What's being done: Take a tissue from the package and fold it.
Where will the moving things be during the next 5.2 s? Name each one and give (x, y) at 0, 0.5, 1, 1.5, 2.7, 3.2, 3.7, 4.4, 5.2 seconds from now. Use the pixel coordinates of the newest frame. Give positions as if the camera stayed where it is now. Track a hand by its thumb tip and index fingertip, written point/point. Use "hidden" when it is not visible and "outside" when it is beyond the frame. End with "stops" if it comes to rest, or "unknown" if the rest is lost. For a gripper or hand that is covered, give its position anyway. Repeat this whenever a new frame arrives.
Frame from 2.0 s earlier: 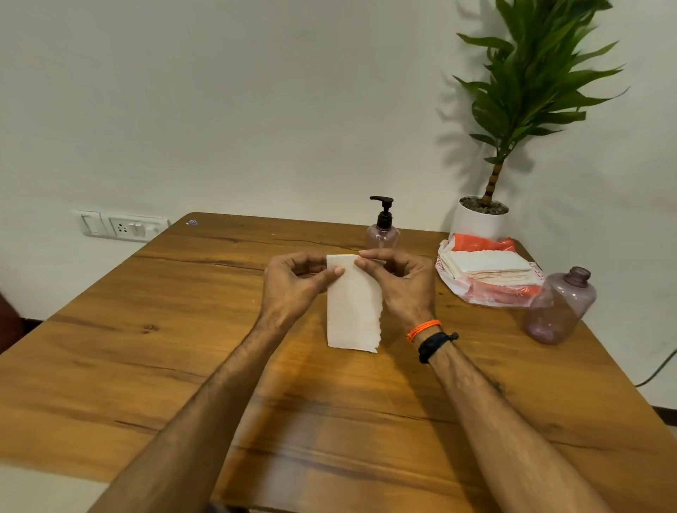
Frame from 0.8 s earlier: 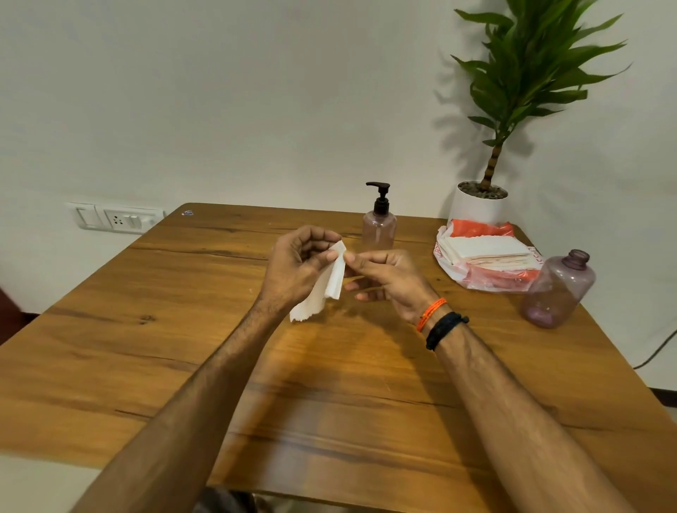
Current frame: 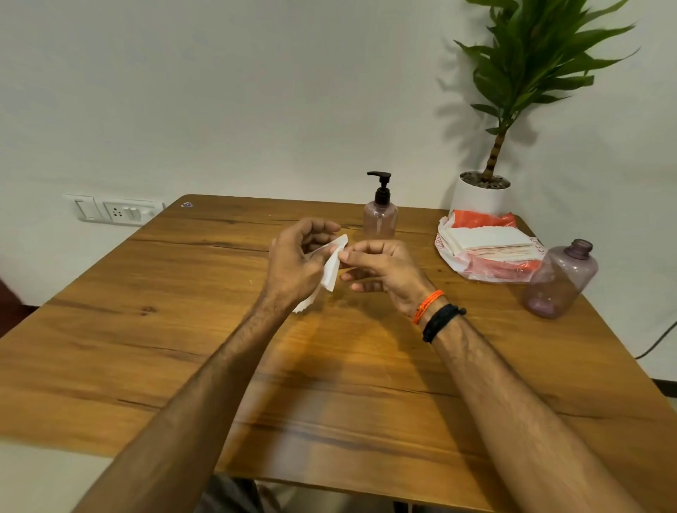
white paper tissue: (326, 273) (342, 262) (344, 265) (326, 245) (397, 247) (431, 219) (438, 220) (393, 259) (345, 279)
white paper tissue: (331, 270) (348, 253) (350, 259) (374, 232) (421, 212) (484, 208) (467, 228) (485, 233) (485, 233)
left hand: (336, 245)/(335, 227) (358, 222)/(344, 231) (334, 243)/(331, 240) (304, 223)/(307, 223) (395, 221)/(390, 223) (418, 211)/(416, 204) (428, 211)/(427, 209) (368, 212)/(363, 208) (289, 300)/(285, 290)
right hand: (340, 257)/(338, 258) (350, 231)/(344, 238) (350, 245)/(348, 250) (402, 220)/(396, 222) (414, 222)/(410, 222) (498, 216)/(499, 208) (495, 235)/(509, 229) (389, 253)/(388, 248) (364, 291)/(350, 277)

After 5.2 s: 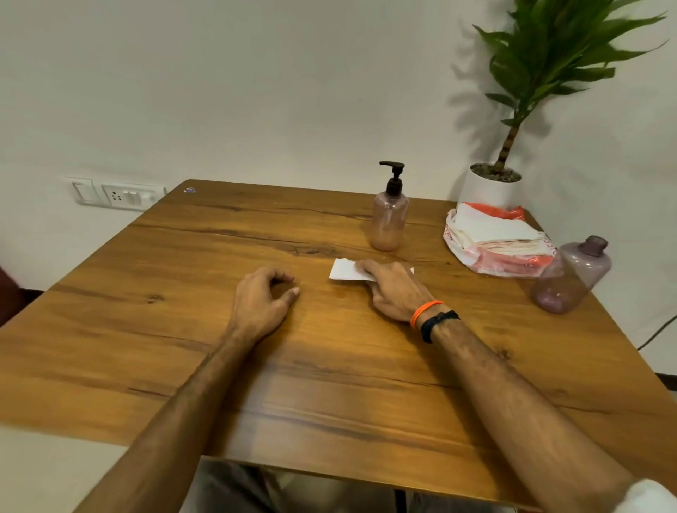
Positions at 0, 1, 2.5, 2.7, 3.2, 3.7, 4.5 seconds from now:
white paper tissue: (354, 270) (376, 300) (371, 322) (346, 339) (364, 288) (368, 293) (365, 304)
left hand: (298, 291)/(293, 280) (296, 290)/(296, 284) (294, 291)/(296, 284) (294, 290)/(296, 284) (310, 263)/(312, 268) (351, 289)/(344, 279) (353, 291)/(331, 269)
right hand: (373, 283)/(359, 268) (404, 305)/(369, 284) (371, 345)/(355, 304) (348, 352)/(323, 324) (372, 282)/(358, 269) (372, 281)/(365, 271) (364, 295)/(371, 269)

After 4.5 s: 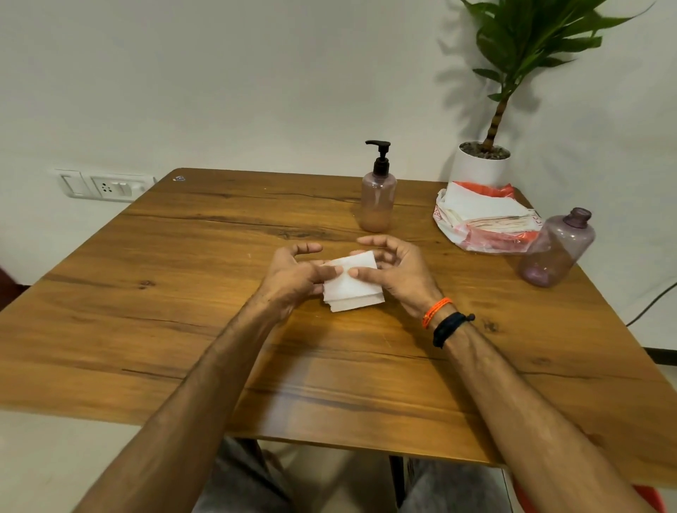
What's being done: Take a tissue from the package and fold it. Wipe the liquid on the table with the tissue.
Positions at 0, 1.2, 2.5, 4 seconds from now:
white paper tissue: (353, 282) (326, 252) (351, 339) (383, 248)
left hand: (341, 270)/(320, 250) (276, 281)/(279, 263) (276, 284)/(279, 267) (279, 288)/(279, 271)
right hand: (352, 273)/(358, 248) (335, 262)/(326, 253) (366, 353)/(333, 334) (406, 260)/(381, 235)

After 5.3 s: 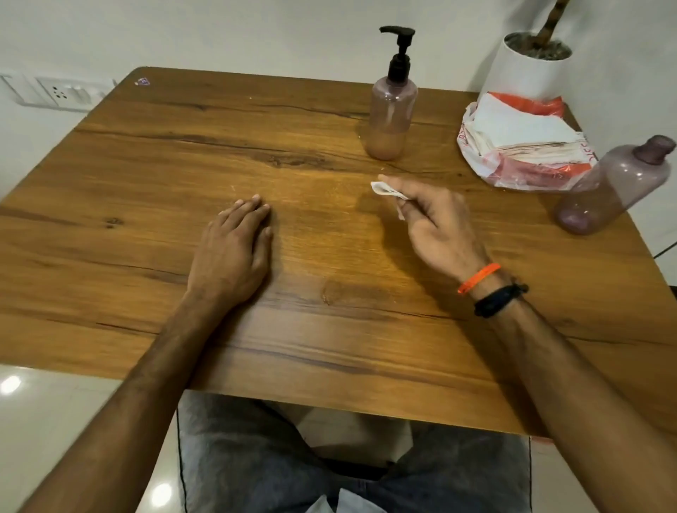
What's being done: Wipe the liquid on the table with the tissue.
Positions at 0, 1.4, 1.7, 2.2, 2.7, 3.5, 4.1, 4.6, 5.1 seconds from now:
white paper tissue: (388, 191) (305, 256) (336, 302) (310, 233) (333, 242) (313, 290) (373, 298) (399, 299) (431, 249)
right hand: (406, 205)/(381, 180) (320, 265)/(287, 256) (357, 301)/(322, 291) (322, 252)/(291, 234) (345, 223)/(319, 210) (316, 335)/(276, 296) (401, 342)/(347, 303) (374, 320)/(403, 284) (458, 289)/(429, 241)

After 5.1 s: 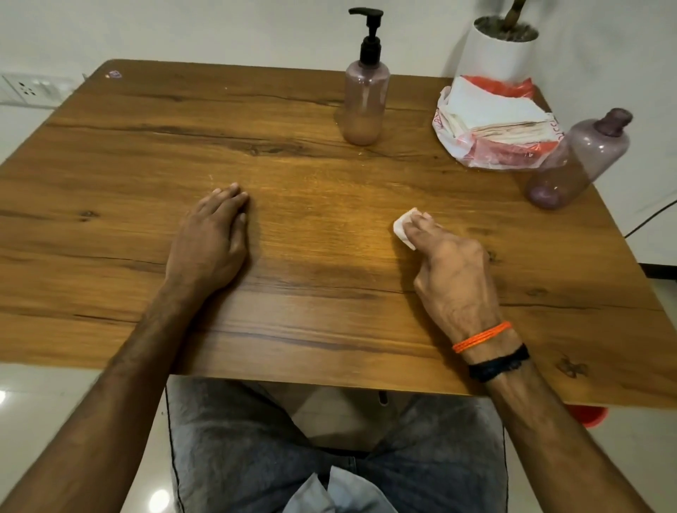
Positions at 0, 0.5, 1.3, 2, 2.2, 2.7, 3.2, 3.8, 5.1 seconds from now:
white paper tissue: (407, 227) (311, 274) (275, 271) (269, 270) (333, 206) (267, 257) (345, 170) (331, 161) (263, 184)
left hand: (242, 219)/(243, 197) (242, 219)/(243, 196) (240, 218)/(243, 195) (241, 218)/(242, 195) (241, 216)/(243, 194) (240, 214)/(242, 195) (239, 218)/(243, 194) (217, 216)/(224, 196) (207, 225)/(213, 201)
right hand: (434, 264)/(405, 219) (335, 313)/(298, 265) (308, 291)/(272, 253) (295, 304)/(255, 269) (362, 221)/(335, 191) (297, 292)/(258, 263) (362, 207)/(335, 179) (356, 176)/(329, 156) (291, 193)/(259, 175)

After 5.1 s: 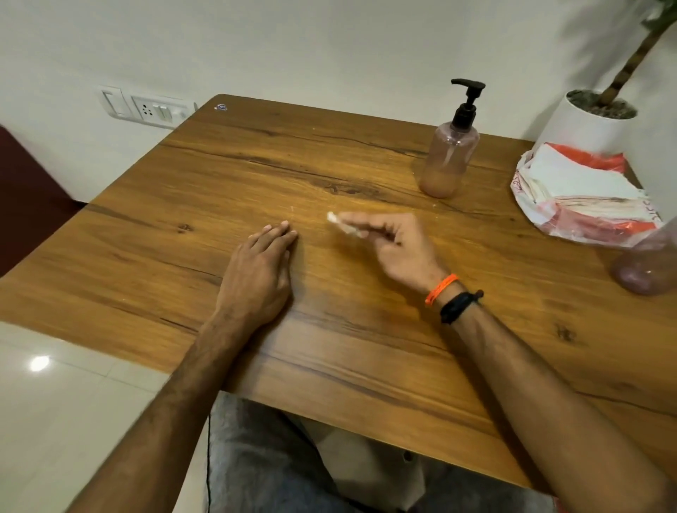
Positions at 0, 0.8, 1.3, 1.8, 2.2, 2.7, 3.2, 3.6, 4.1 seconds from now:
white paper tissue: (344, 224) (418, 217) (321, 289) (454, 233) (352, 280) (421, 272) (492, 262) (350, 322) (424, 316)
right hand: (368, 237)/(342, 216) (444, 238)/(417, 210) (345, 322)/(307, 292) (464, 273)/(438, 241) (389, 307)/(358, 274) (432, 315)/(407, 286) (505, 304)/(479, 265) (375, 360)/(341, 325) (428, 369)/(405, 329)

